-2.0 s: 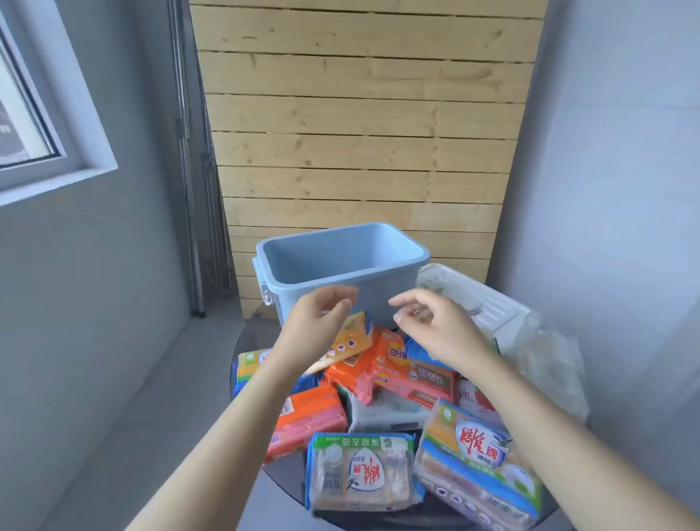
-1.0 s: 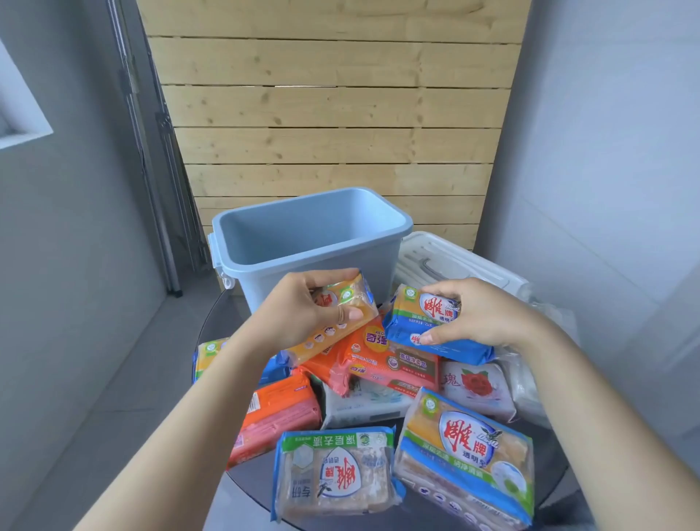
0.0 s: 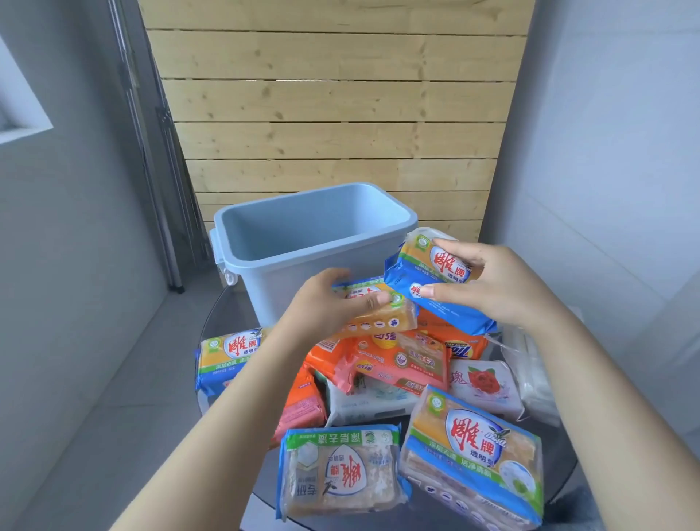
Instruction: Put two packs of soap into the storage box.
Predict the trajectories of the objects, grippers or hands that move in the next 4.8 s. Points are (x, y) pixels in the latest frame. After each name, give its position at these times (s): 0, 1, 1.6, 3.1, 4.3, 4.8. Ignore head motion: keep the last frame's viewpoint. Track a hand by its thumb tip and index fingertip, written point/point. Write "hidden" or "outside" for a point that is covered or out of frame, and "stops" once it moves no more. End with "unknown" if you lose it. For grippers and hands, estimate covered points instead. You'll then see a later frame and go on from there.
yellow soap pack: (374, 309) (404, 348) (392, 296) hidden hidden hidden
blue and yellow soap pack: (437, 282) (417, 304) (404, 249) (283, 250) (278, 259) (274, 251)
left hand: (386, 292)/(356, 267) (397, 279)/(386, 298) (380, 214)/(373, 244) (278, 226)/(270, 236) (284, 237)/(282, 245) (289, 217)/(300, 221)
right hand: (416, 292)/(425, 240) (434, 295)/(442, 309) (423, 234)/(417, 246) (306, 240)/(303, 253) (297, 219)/(297, 259) (308, 213)/(314, 227)

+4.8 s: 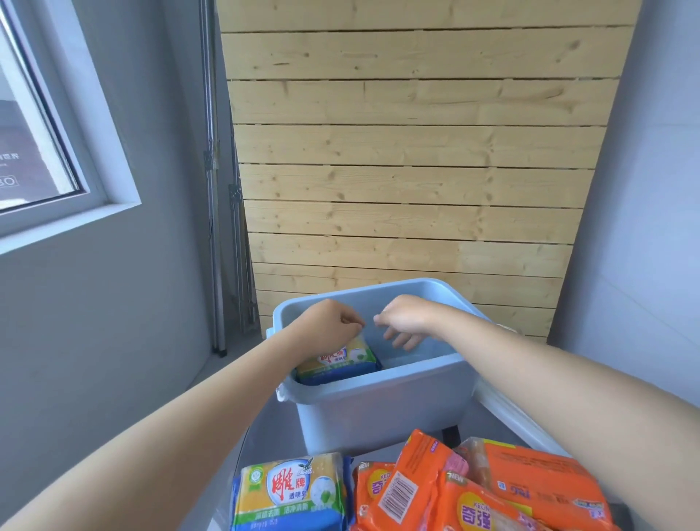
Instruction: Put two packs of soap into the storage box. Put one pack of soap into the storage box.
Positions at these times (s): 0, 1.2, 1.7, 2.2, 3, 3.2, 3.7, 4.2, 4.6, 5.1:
large clear-sided twin soap pack: outside outside outside outside (511, 519) (477, 440) (415, 306) (406, 325) (407, 348) (406, 345)
left hand: (356, 322)/(366, 324) outside/(481, 508) outside outside (466, 511)/(447, 392) (432, 424)/(417, 347) (392, 306)/(386, 282) (391, 343)/(373, 304) (388, 345)/(381, 326) (393, 341)/(385, 356)
right hand: (374, 314)/(378, 326) outside outside outside outside/(501, 440) (511, 454)/(483, 378) (429, 303)/(411, 267) (418, 326)/(394, 293) (412, 339)/(405, 326) (413, 327)/(418, 334)

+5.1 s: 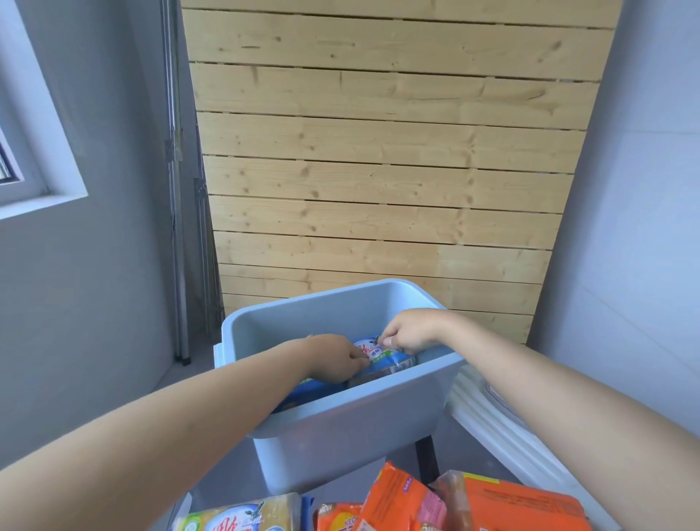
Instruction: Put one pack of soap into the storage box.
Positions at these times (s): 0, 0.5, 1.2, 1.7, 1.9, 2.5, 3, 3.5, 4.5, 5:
large clear-sided twin soap pack: (380, 359) (390, 354) (400, 384) stops
left hand: (364, 355)/(355, 372) (390, 339)/(385, 370) (422, 397)/(444, 415) (633, 529)/(648, 521) outside outside outside outside outside outside
right hand: (387, 339)/(393, 345) (405, 328)/(404, 350) (468, 398)/(452, 409) outside/(694, 481) outside outside outside/(699, 516) outside outside outside

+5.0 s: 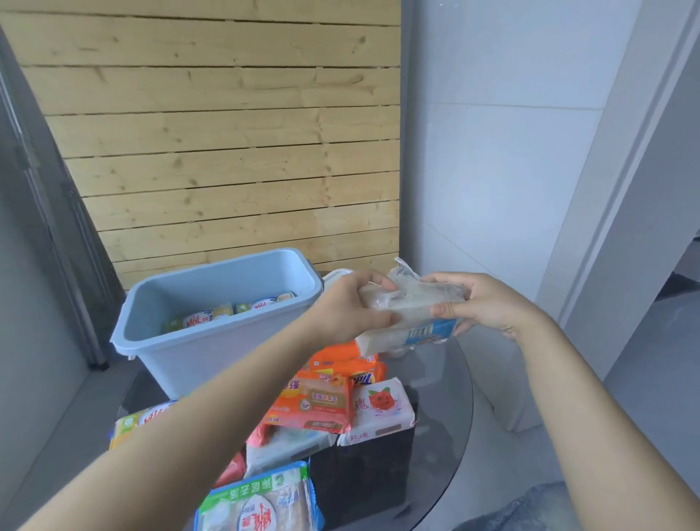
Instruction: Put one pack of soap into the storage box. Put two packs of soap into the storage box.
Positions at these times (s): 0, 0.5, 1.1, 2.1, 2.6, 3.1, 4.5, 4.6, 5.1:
white soap in clear plastic bag: (409, 315) (260, 266) (250, 300) (255, 306) (250, 301) stops
orange and pink soap pack: (310, 403) (310, 403) (310, 403) (310, 403) (310, 403) (310, 403) (266, 381) (264, 379) (253, 382)
orange soap pack with barcode: (247, 391) (247, 391) (247, 391) (247, 391) (247, 391) (247, 391) (253, 418) stops
left hand: (398, 318)/(394, 293) (255, 261)/(249, 239) (238, 315)/(244, 306) (238, 268)/(258, 292) (223, 252)/(246, 283) (240, 323)/(257, 326) (239, 384)/(244, 388) (239, 382)/(240, 395) (231, 390)/(231, 412)
right hand: (427, 312)/(417, 281) (282, 259)/(284, 228) (267, 309)/(270, 294) (250, 272)/(272, 304) (257, 263)/(265, 286) (285, 307)/(272, 312) (273, 393)/(271, 331) (268, 386)/(282, 334) (256, 377)/(268, 352)

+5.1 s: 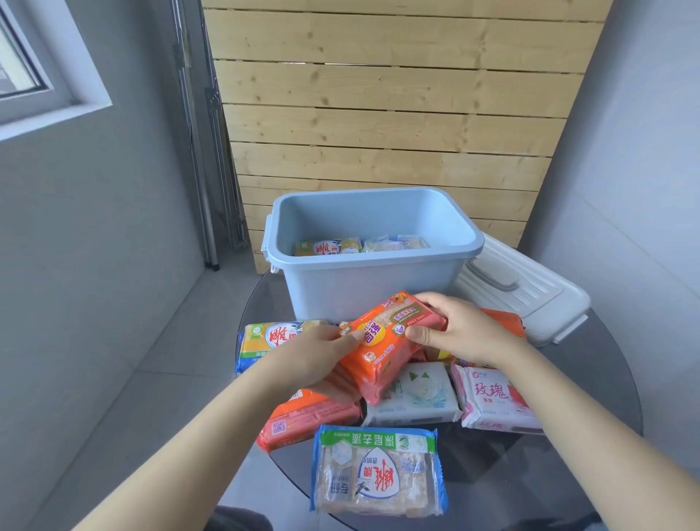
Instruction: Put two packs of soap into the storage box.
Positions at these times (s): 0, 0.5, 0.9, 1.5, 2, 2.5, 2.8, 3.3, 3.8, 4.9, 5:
orange and pink soap pack: (388, 333) (396, 324) (415, 251) (389, 197) (388, 222) (391, 221) (399, 218) stops
orange soap pack with barcode: (381, 367) (386, 364) (405, 296) (388, 222) (387, 241) (390, 237) (409, 237) (409, 237) (409, 237) hidden hidden
orange Tide soap pack: (492, 328) (492, 328) (492, 328) (492, 328) (492, 328) (492, 328) (492, 328) (492, 328) (479, 337) (422, 241) (404, 221)
left hand: (365, 334)/(356, 355) (372, 328)/(359, 331) (385, 237)/(368, 230) (372, 190)/(365, 197) (378, 222)/(354, 207) (381, 202)/(363, 220) (394, 202)/(394, 216) (444, 306)/(441, 306) (458, 320)/(437, 336) (381, 223)/(370, 209) (368, 196)/(351, 187)
right hand: (400, 330)/(400, 303) (403, 340)/(406, 312) (441, 257)/(441, 238) (389, 192)/(401, 202) (417, 221)/(422, 229) (409, 210)/(400, 211) (433, 237)/(420, 235) (467, 315)/(465, 300) (479, 322)/(492, 322) (450, 244)/(457, 193) (431, 220)/(438, 177)

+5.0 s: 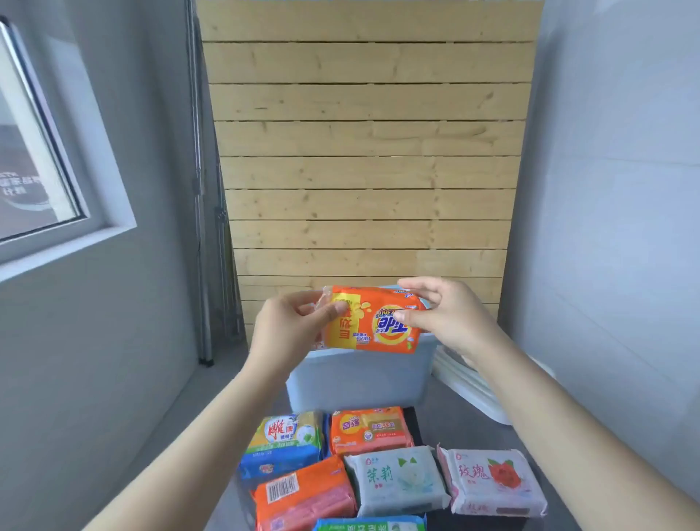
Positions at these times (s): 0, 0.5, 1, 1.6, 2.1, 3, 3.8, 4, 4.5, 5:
orange Tide soap pack: (372, 319) (330, 324) (324, 337) (325, 342) (324, 346) (323, 350) (323, 353) (326, 353) hidden hidden
left hand: (344, 302)/(332, 294) (307, 309)/(299, 317) (314, 316)/(289, 327) (322, 342)/(315, 342) (319, 351)/(315, 342) (315, 362)/(307, 354) (319, 335)/(321, 353) (319, 339)/(322, 356) (328, 329)/(325, 353) (331, 330)/(319, 359)
right hand: (392, 316)/(396, 284) (342, 314)/(346, 308) (335, 335)/(340, 332) (328, 338)/(335, 341) (328, 345)/(340, 348) (327, 350)/(351, 351) (340, 335)/(336, 346) (345, 335)/(335, 346) (334, 340)/(331, 347) (347, 339)/(339, 348)

